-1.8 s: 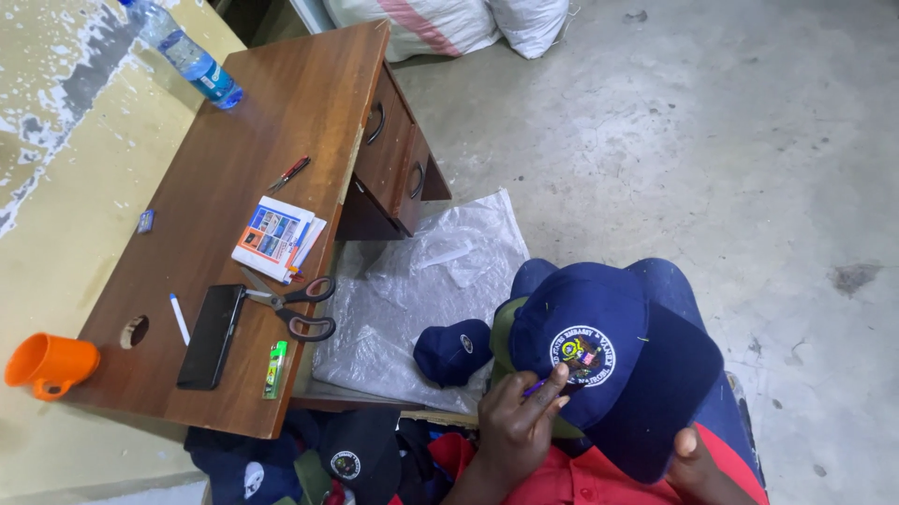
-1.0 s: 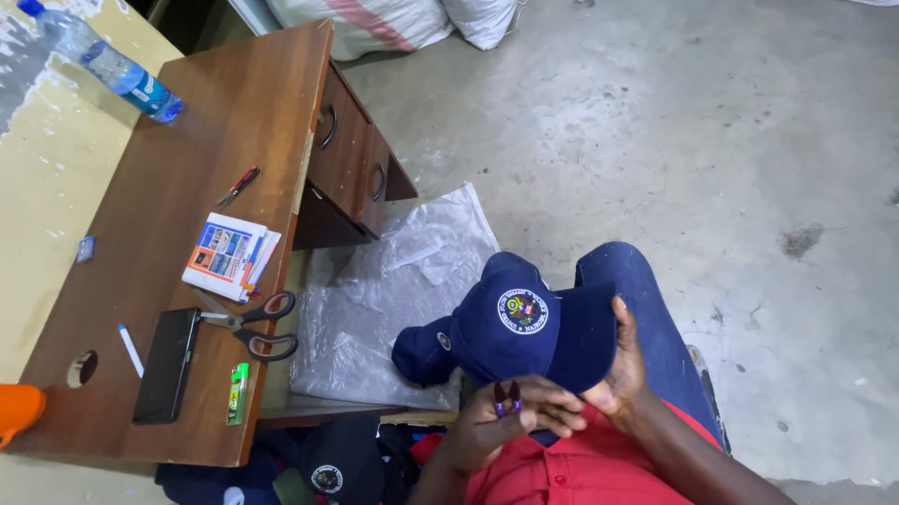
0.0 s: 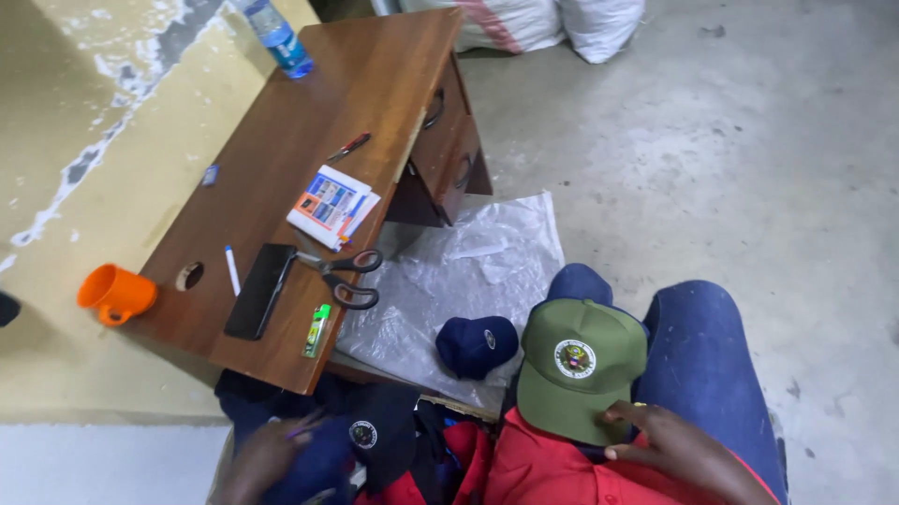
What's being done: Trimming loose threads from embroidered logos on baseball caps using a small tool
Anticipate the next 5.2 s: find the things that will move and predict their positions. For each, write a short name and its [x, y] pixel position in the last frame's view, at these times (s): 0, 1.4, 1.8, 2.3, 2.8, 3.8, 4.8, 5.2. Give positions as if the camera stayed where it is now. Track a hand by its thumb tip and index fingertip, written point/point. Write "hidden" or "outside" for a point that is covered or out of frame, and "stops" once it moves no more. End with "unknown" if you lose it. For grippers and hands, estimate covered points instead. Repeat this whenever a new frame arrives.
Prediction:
navy baseball cap with round logo: [312, 466] [260, 438] stops
olive green baseball cap with round logo: [580, 369] [590, 363] [588, 363] [587, 359] [581, 359] [585, 358] [623, 339] [630, 355]
small purple thread snips: [302, 428] [547, 343] [539, 334] [541, 342] [546, 343] hidden hidden hidden
left hand: [308, 432]/[311, 432] [562, 344]/[558, 333] [560, 338]/[556, 338] [561, 344]/[553, 321] [564, 334]/[561, 339] [555, 338]/[561, 324] [629, 408]/[623, 385] [563, 362]/[537, 320]
right hand: [606, 456]/[599, 421] [575, 340]/[569, 329] [563, 344]/[562, 340] [575, 328]/[570, 329] [569, 335]/[563, 324] [591, 314]/[579, 314] [661, 408]/[619, 371] [692, 403]/[641, 351]

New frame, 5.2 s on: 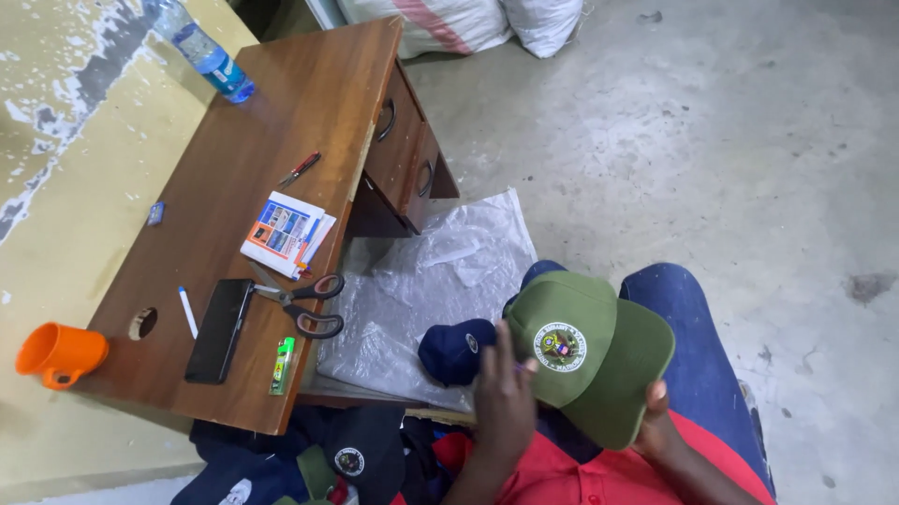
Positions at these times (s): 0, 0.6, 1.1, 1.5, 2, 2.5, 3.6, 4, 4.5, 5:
left hand: [532, 362]/[501, 323] [557, 386]/[546, 350] [557, 386]/[548, 350] [560, 385]/[550, 350] [557, 388]/[557, 349] [543, 385]/[560, 354] [546, 389]/[557, 352] [553, 384]/[552, 346] [557, 390]/[553, 348] [559, 387]/[555, 352]
right hand: [658, 387]/[606, 340] [681, 374]/[636, 333] [663, 369]/[617, 334] [657, 369]/[610, 336] [661, 356]/[626, 331] [658, 348]/[613, 319] [663, 368]/[615, 334] [660, 369]/[622, 330] [655, 376]/[617, 339] [660, 373]/[617, 336]

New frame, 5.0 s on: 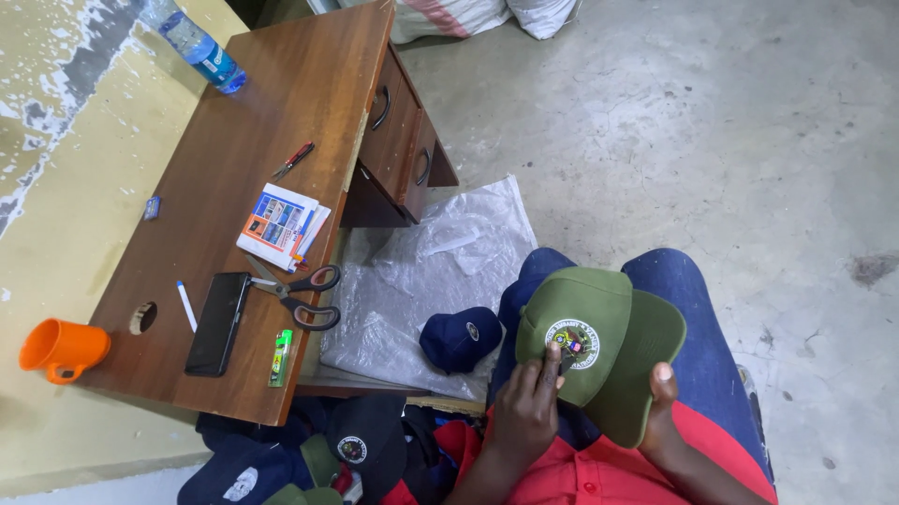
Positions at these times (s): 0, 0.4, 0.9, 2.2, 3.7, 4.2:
right hand: [659, 365]/[616, 329] [661, 364]/[615, 325] [662, 361]/[619, 323] [673, 357]/[624, 318] [657, 355]/[606, 324] [673, 354]/[618, 319]

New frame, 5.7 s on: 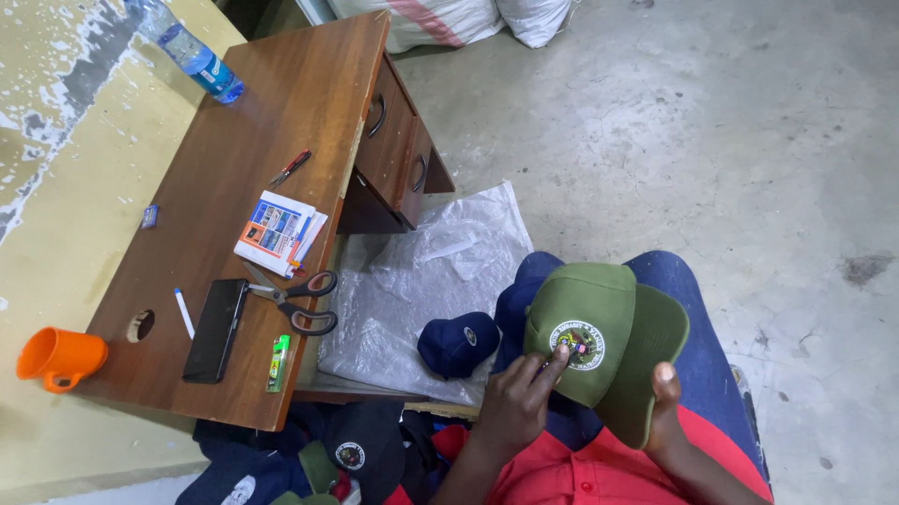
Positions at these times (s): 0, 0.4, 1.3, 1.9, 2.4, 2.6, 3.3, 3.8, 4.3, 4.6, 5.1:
olive green baseball cap with round logo: [604, 348] [602, 348] [598, 347] [585, 334] [583, 332] [588, 333] [589, 335] [580, 341] [582, 346] [586, 339] [591, 330]
left hand: [546, 377]/[564, 347] [527, 380]/[566, 348] [547, 378]/[557, 345] [563, 376]/[553, 344] [552, 371]/[557, 341] [547, 366]/[552, 335] [551, 366]/[552, 341] [561, 369]/[562, 346] [552, 361]/[553, 345] [547, 361]/[546, 340] [560, 371]/[557, 342]
right hand: [661, 363]/[610, 323] [665, 348]/[614, 317] [650, 369]/[600, 329] [629, 397]/[600, 340] [631, 392]/[594, 335] [643, 396]/[602, 337] [642, 370]/[592, 319] [630, 367]/[579, 325] [634, 373]/[588, 329] [636, 375]/[589, 324] [636, 388]/[605, 316]

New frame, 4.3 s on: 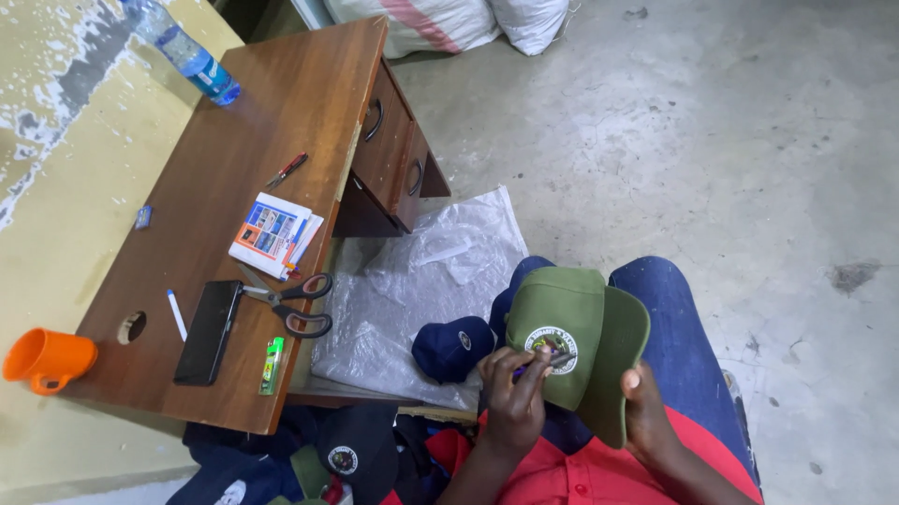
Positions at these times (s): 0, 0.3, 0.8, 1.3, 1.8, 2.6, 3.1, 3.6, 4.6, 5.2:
right hand: [628, 376]/[582, 332] [630, 378]/[584, 328] [630, 391]/[600, 320] [634, 384]/[602, 318] [622, 396]/[585, 338] [622, 389]/[583, 337] [634, 402]/[598, 327] [635, 398]/[600, 323] [634, 396]/[596, 322] [621, 389]/[586, 331]

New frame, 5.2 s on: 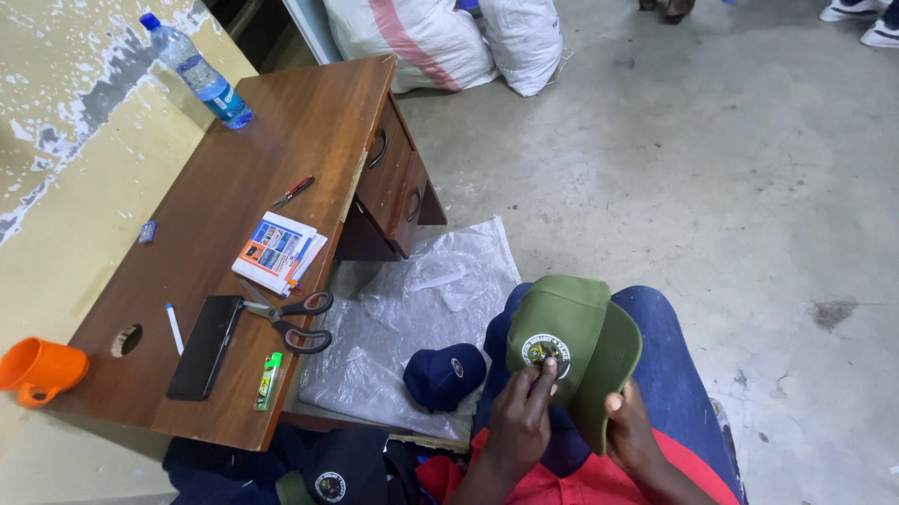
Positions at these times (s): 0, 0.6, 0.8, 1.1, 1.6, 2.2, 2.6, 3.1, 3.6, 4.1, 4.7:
left hand: [545, 384]/[552, 360] [551, 389]/[548, 358] [544, 388]/[539, 355] [546, 389]/[540, 357] [548, 388]/[537, 357] [542, 389]/[545, 355] [542, 385]/[534, 357] [538, 381]/[529, 356] [538, 378]/[529, 356] [545, 374]/[522, 335] [517, 371]/[535, 353]
right hand: [611, 403]/[578, 350] [611, 396]/[572, 351] [606, 401]/[571, 350] [613, 408]/[577, 351] [612, 415]/[577, 354] [608, 415]/[565, 359] [613, 424]/[571, 370] [600, 443]/[568, 384] [593, 447]/[564, 391] [596, 434]/[575, 363] [587, 439]/[570, 381]

